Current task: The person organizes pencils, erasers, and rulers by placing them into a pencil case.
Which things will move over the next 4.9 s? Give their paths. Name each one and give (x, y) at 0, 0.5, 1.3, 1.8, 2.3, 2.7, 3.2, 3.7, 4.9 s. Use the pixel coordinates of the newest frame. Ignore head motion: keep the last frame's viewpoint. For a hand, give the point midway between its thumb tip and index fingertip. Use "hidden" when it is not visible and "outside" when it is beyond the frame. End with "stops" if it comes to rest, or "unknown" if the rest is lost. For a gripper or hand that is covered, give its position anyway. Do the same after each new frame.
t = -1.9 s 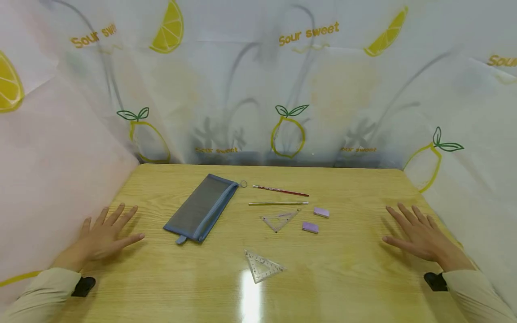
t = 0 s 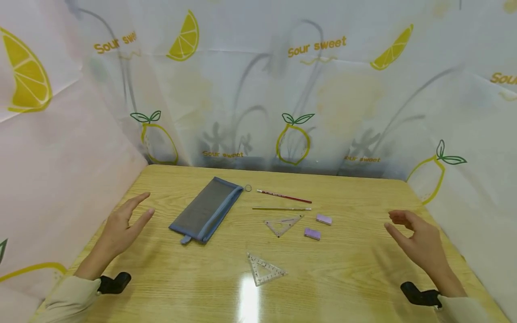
left hand: (145, 201) (159, 203) (178, 208) (189, 212) (195, 219) (201, 220) (204, 223) (203, 223) (197, 217)
right hand: (384, 221) (371, 219) (348, 223) (333, 228) (325, 234) (323, 235) (320, 235) (317, 235) (313, 236)

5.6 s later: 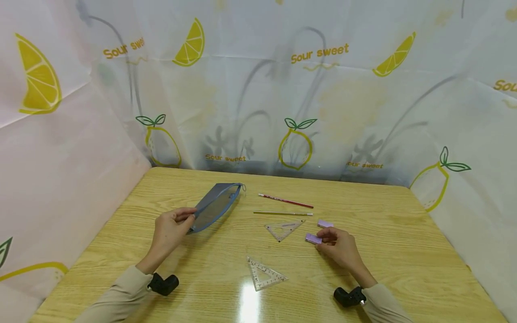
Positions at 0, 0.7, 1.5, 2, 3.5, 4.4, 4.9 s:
purple eraser: (313, 239) (310, 236) (292, 227) (277, 222) (240, 209) (220, 207) (220, 207)
right hand: (313, 242) (309, 240) (292, 231) (275, 226) (237, 212) (218, 209) (217, 209)

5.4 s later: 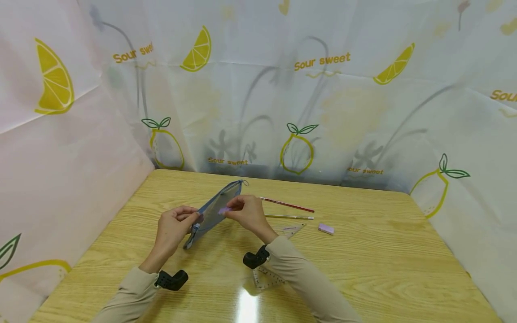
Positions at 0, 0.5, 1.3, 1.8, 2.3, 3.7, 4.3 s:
purple eraser: (225, 211) (225, 217) (213, 216) stops
right hand: (220, 212) (220, 216) (221, 216) (222, 212) (222, 213) (240, 213) (254, 208)

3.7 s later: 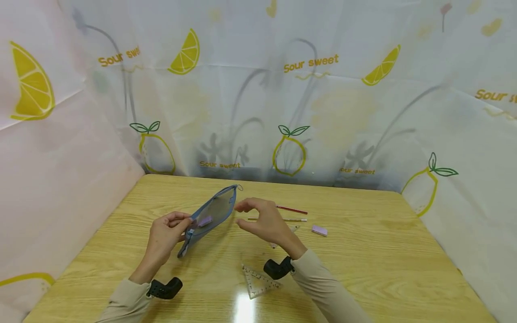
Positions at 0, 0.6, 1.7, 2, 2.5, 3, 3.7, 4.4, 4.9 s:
right hand: (231, 216) (245, 211) (269, 206) (283, 205) (306, 206) (318, 211) (324, 219) (324, 226) (323, 229)

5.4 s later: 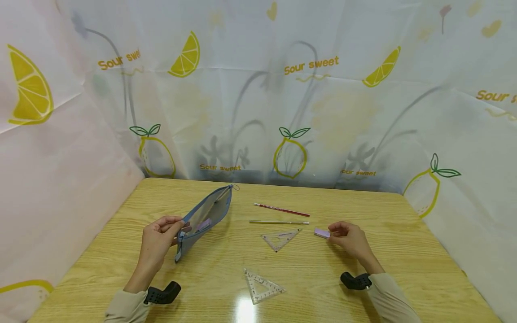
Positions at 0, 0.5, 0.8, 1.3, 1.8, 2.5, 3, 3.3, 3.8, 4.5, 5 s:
light purple eraser: (322, 233) (322, 234) (322, 234) (325, 233) (329, 230) (328, 228) (326, 227) (323, 226) (319, 226) (302, 222) (290, 221)
right hand: (324, 235) (325, 238) (324, 238) (328, 235) (330, 233) (331, 232) (329, 231) (327, 231) (322, 230) (307, 227) (294, 226)

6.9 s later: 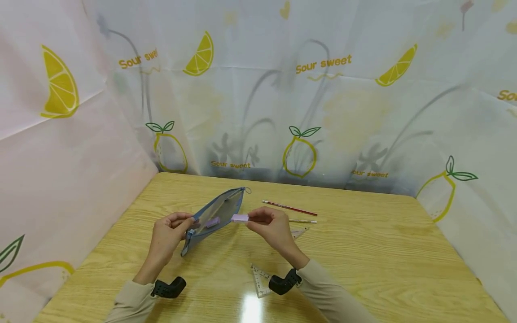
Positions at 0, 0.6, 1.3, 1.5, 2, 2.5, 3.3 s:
light purple eraser: (240, 218) (230, 217) (226, 218) (226, 220) stops
right hand: (243, 221) (232, 219) (227, 219) (226, 220) (225, 225) (226, 224) (231, 222)

